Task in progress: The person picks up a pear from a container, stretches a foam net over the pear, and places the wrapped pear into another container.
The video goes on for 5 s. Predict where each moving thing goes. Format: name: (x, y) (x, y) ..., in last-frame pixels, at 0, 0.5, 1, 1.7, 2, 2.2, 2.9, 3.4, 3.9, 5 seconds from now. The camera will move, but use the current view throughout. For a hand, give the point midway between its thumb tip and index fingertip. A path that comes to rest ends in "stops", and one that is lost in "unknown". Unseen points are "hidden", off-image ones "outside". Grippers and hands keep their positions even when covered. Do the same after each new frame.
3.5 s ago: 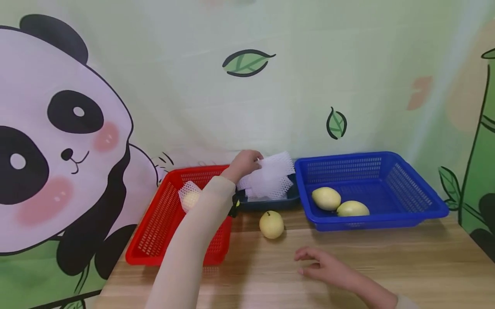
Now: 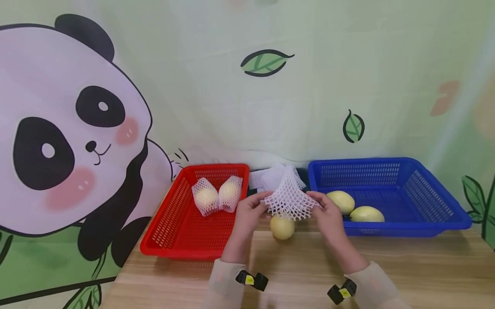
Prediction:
white foam net: (288, 197) (290, 199) (285, 225) (283, 217) (281, 213) (279, 215) (283, 221) stops
left hand: (266, 195) (273, 209) (267, 231) (265, 223) (266, 216) (267, 219) (268, 229) (272, 230) (272, 210) (279, 214)
right hand: (303, 197) (301, 201) (295, 228) (294, 223) (290, 217) (289, 218) (291, 227) (290, 232) (291, 236) (308, 248)

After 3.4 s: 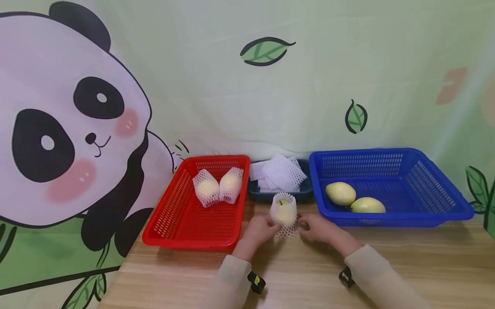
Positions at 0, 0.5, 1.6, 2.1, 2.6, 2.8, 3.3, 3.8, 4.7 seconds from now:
yellow pear: (285, 215) (283, 211) (285, 210) (283, 193) (276, 165) (266, 164) (236, 167) (207, 169) (186, 188)
white foam net: (285, 215) (284, 215) (286, 211) (283, 196) (276, 169) (266, 167) (236, 170) (206, 172) (184, 193)
left hand: (273, 222) (273, 202) (280, 206) (276, 188) (270, 163) (261, 160) (234, 165) (208, 165) (195, 182)
right hand: (291, 224) (292, 227) (308, 239) (306, 237) (281, 229) (273, 228) (252, 227) (230, 230) (225, 239)

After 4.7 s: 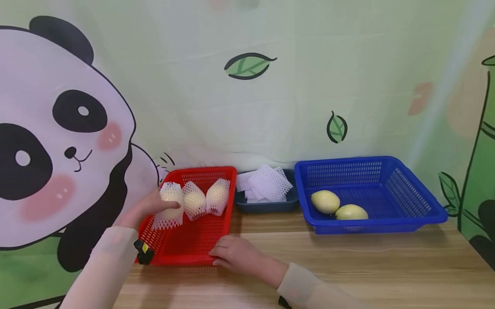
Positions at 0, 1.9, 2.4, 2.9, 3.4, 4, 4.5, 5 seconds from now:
yellow pear: (171, 200) hidden (173, 223) stops
white foam net: (169, 205) hidden (172, 224) stops
right hand: (211, 251) (212, 251) (213, 251) (228, 240) (271, 211) (296, 179) (304, 173) (308, 182)

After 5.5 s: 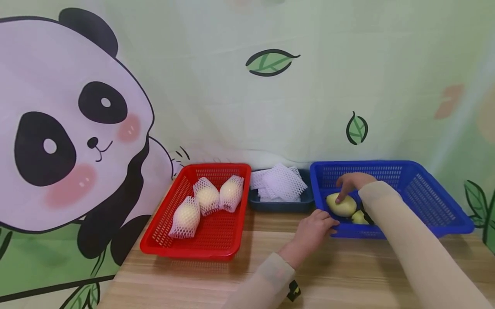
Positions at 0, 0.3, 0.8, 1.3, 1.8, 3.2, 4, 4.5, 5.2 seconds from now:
yellow pear: (341, 204) (341, 205) (340, 207) (342, 204) (342, 188) (302, 200) (283, 219) (286, 221) (286, 222)
left hand: (328, 220) (328, 220) (327, 221) (327, 221) (328, 221) (253, 213) (236, 219) (236, 220) (237, 223)
right hand: (327, 191) (325, 194) (325, 200) (326, 198) (327, 183) (293, 191) (278, 208) (281, 211) (279, 212)

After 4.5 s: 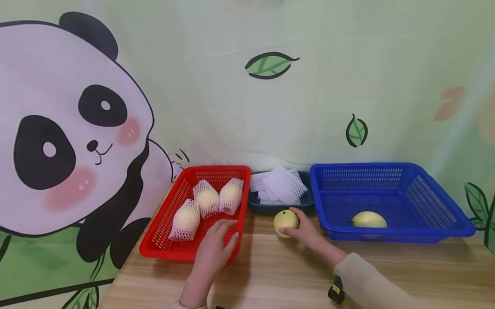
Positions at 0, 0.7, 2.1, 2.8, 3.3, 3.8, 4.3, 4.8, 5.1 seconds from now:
white foam net: (285, 185) (285, 185) (285, 185) (285, 185) (285, 185) (293, 187) (291, 186) (290, 179) (293, 176)
left hand: (236, 223) (237, 226) (252, 180) (281, 168) (288, 173) (290, 180) (285, 180) (280, 167) (280, 167)
right hand: (281, 214) (279, 215) (292, 240) (300, 258) (295, 264) (293, 268) (295, 267) (301, 249) (308, 223)

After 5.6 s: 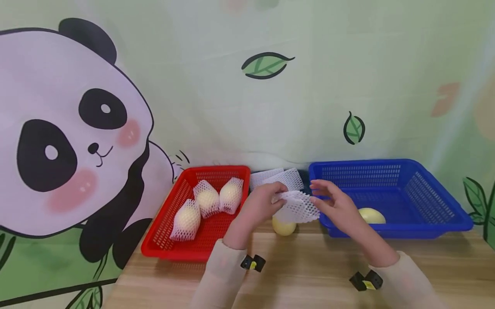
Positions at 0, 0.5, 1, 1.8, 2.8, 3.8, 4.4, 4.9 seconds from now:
white foam net: (296, 207) (294, 215) (291, 192) (289, 194) (283, 211) (284, 215) stops
left hand: (281, 193) (283, 197) (283, 191) (267, 193) (271, 218) (275, 225) stops
right hand: (304, 188) (295, 201) (295, 185) (297, 194) (292, 211) (291, 224) (290, 225) (291, 229)

